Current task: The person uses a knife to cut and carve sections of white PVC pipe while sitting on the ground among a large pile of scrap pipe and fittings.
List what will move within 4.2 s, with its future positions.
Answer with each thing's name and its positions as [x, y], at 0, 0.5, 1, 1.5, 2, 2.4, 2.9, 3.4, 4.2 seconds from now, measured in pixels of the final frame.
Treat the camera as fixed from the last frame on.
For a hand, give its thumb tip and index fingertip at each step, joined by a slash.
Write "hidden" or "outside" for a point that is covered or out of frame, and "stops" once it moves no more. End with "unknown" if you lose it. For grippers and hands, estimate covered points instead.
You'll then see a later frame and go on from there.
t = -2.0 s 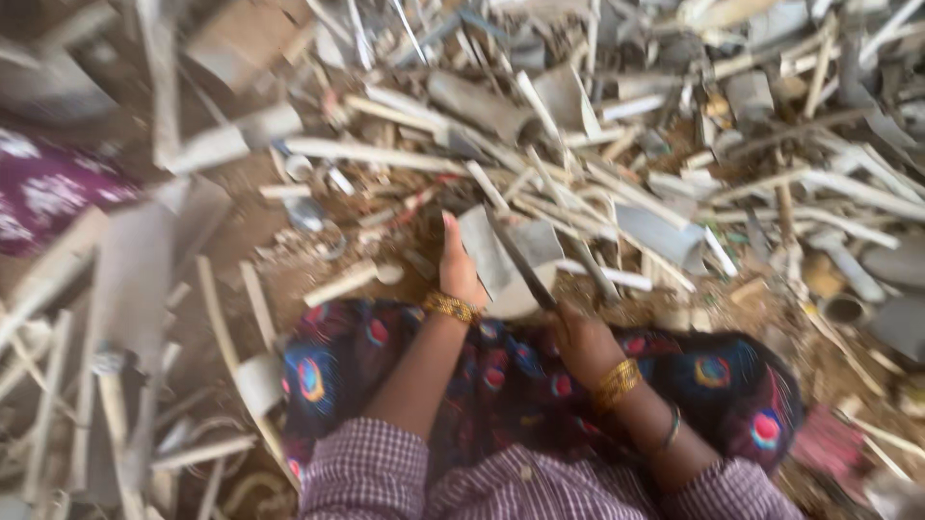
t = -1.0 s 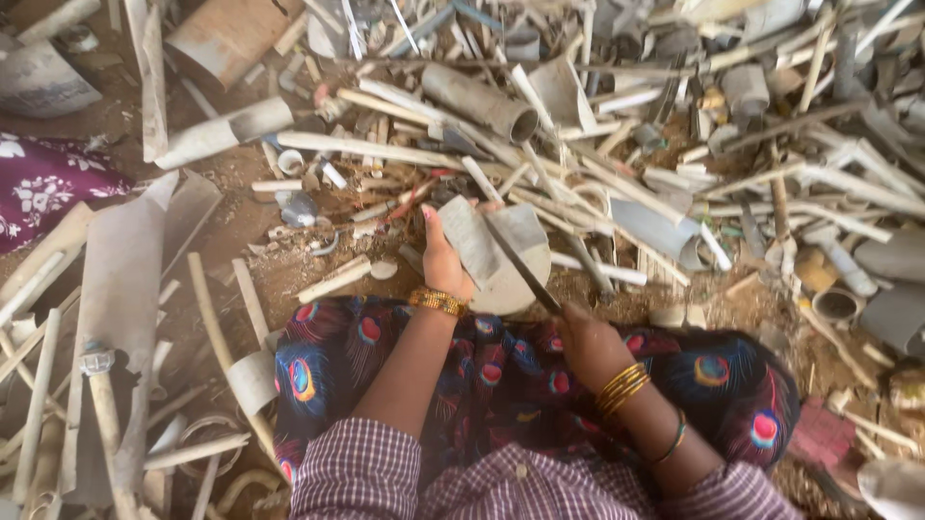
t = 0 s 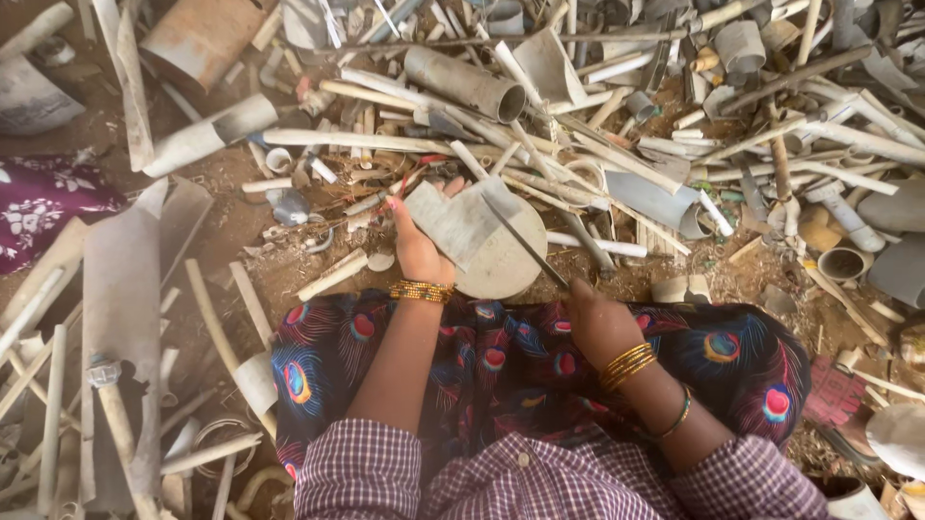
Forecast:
long knife with green handle: [526, 246] [532, 257] [534, 261] [518, 257] [501, 253] [508, 261] [517, 248] [507, 259] [564, 221]
flat grey notched PVC piece: [462, 218] [462, 222] [465, 224] [461, 195] [452, 204] [446, 210] [450, 211] [456, 221] [157, 452]
left hand: [387, 203]/[439, 188] [394, 206]/[446, 190] [403, 207]/[446, 191] [437, 206]/[433, 177] [405, 199]/[425, 174] [378, 197]/[429, 172] [379, 199]/[428, 177] [391, 208]/[436, 191] [82, 459]/[110, 395]
right hand: [562, 310]/[570, 308] [563, 310]/[573, 314] [564, 312]/[566, 307] [543, 292]/[540, 289] [536, 302]/[546, 302] [538, 308]/[541, 303] [551, 312]/[551, 308] [541, 317]/[547, 311] [569, 270]/[573, 277]

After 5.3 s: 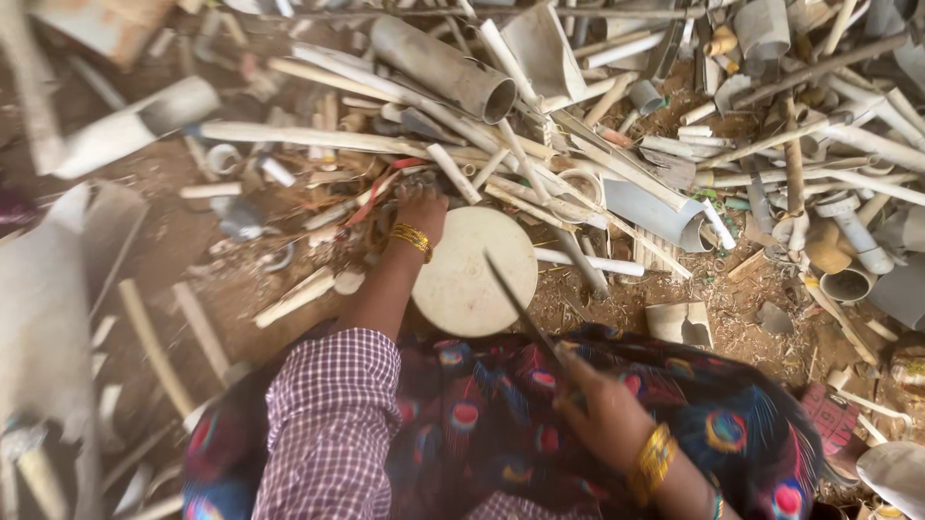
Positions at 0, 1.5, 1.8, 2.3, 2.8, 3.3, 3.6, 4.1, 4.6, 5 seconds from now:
long knife with green handle: [526, 318] hidden [493, 323] [452, 307] [482, 286] [511, 266] [517, 283] [489, 317] [507, 285] [453, 252]
short white PVC pipe: [454, 173] [487, 334] [481, 338] [491, 347] [508, 319] [490, 341] [485, 340] [499, 330] [506, 323] [493, 307]
left hand: [438, 209]/[440, 203] [473, 362]/[458, 332] [469, 358]/[449, 328] [464, 365]/[456, 334] [465, 352]/[465, 322] [461, 355]/[459, 320] [461, 353]/[458, 319] [464, 344]/[462, 316] [466, 343]/[461, 311] [460, 325]/[456, 296]
right hand: [557, 401]/[558, 343] [522, 392]/[515, 355] [518, 355]/[522, 342] [519, 355]/[519, 345] [525, 369]/[519, 327] [524, 343]/[531, 327] [519, 344]/[528, 329] [516, 346]/[519, 337] [518, 330]/[519, 318] [500, 312]/[509, 305]

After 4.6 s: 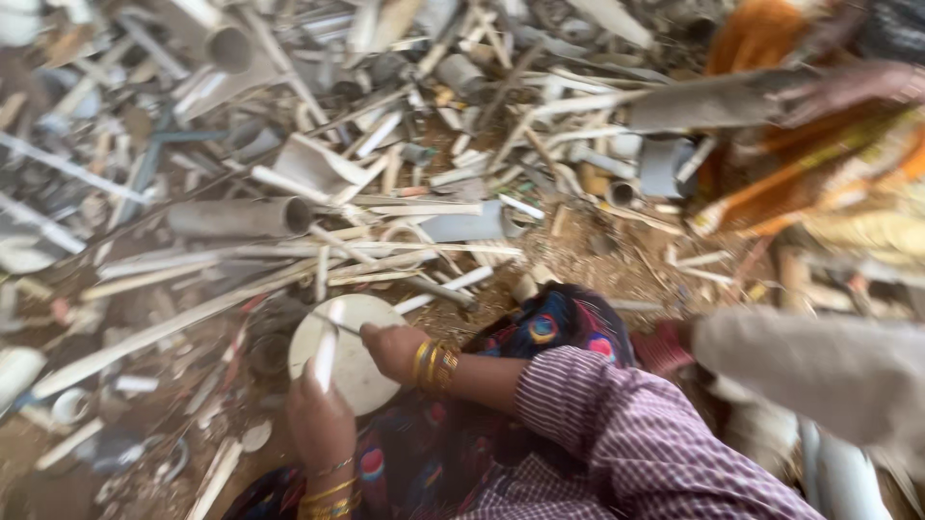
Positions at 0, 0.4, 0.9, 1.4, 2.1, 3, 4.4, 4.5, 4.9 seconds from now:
long knife with green handle: [343, 326] [293, 330] [322, 298] [314, 362] [360, 341] [357, 273] [360, 337] [362, 335] [370, 329]
short white PVC pipe: [328, 344] [307, 331] [304, 346] [306, 347] [328, 362] [348, 367] [327, 361] stops
left hand: [329, 385]/[310, 363] [309, 371]/[289, 351] [316, 378]/[288, 358] [314, 382]/[305, 365] [315, 394]/[336, 387] [326, 399]/[363, 381] [333, 400]/[332, 380] [335, 400]/[335, 380] [315, 397]/[332, 390]
right hand: [370, 353]/[371, 345] [357, 351]/[362, 342] [359, 337]/[369, 335] [362, 363]/[363, 356] [398, 351]/[390, 343] [374, 318]/[380, 321] [390, 361]/[379, 347] [394, 376]/[388, 354] [402, 340]/[385, 328]

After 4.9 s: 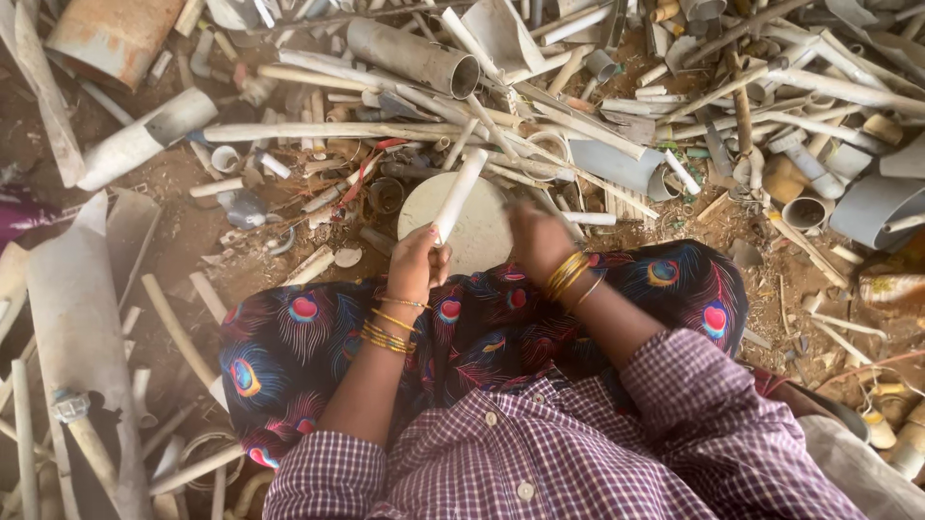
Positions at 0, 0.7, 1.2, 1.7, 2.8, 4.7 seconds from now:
long knife with green handle: [500, 195] [517, 158] [496, 193] [518, 163] [544, 145] [455, 134]
short white PVC pipe: [458, 196] [445, 198] [447, 215] hidden hidden hidden
left hand: [432, 229]/[446, 231] [423, 225]/[439, 231] [439, 239]/[447, 245] [211, 350]/[224, 336] [506, 162]/[508, 152] [277, 254]/[295, 237]
right hand: [524, 221]/[513, 202] [526, 204]/[522, 198] [515, 224]/[519, 225] [531, 208]/[541, 212] [561, 213]/[570, 170] [461, 237]/[470, 181]

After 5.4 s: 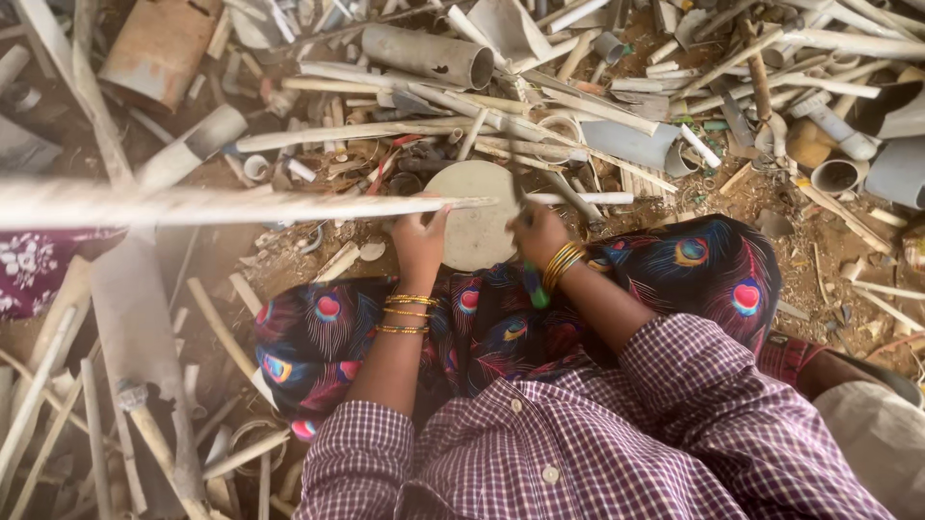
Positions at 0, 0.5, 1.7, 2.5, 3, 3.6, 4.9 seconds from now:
long knife with green handle: [516, 181] [471, 205] [480, 203] [481, 201] [458, 217] [464, 214] [474, 203]
long stained white PVC pipe: [217, 207] [282, 246] [296, 281] [303, 275] [304, 272] [310, 271] [311, 275]
left hand: [446, 208]/[436, 198] [426, 204]/[421, 196] [435, 204]/[422, 197] [443, 210]/[434, 203] stops
right hand: [506, 219]/[510, 213] [485, 240]/[482, 209] [504, 245]/[496, 213] [492, 237]/[487, 207] [487, 248]/[479, 214] [484, 246]/[478, 214] [481, 242]/[477, 211]

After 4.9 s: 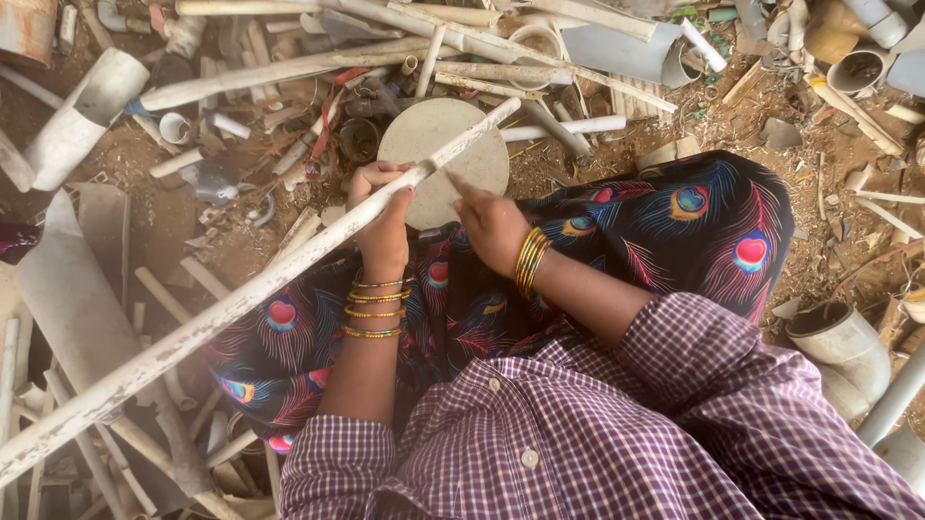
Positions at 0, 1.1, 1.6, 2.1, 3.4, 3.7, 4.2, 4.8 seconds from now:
long knife with green handle: [439, 170] [441, 167] [435, 183] [437, 174] [462, 159] [463, 120] [440, 123] [452, 163]
long stained white PVC pipe: [263, 286] [268, 266] [264, 265] [268, 253] [256, 249] [261, 204] [255, 188] [290, 215]
left hand: [408, 191]/[399, 185] [394, 188]/[385, 185] [383, 181]/[375, 179] [360, 180]/[364, 176] [382, 179]/[383, 184] [390, 177]/[395, 182] [457, 180]/[461, 168] [408, 162]/[418, 152]
right hand: [454, 216]/[444, 179] [455, 209]/[445, 171] [455, 210]/[448, 169] [445, 220]/[436, 177] [466, 193]/[463, 153] [474, 204]/[486, 153] [464, 190]/[474, 179] [473, 209]/[469, 196]

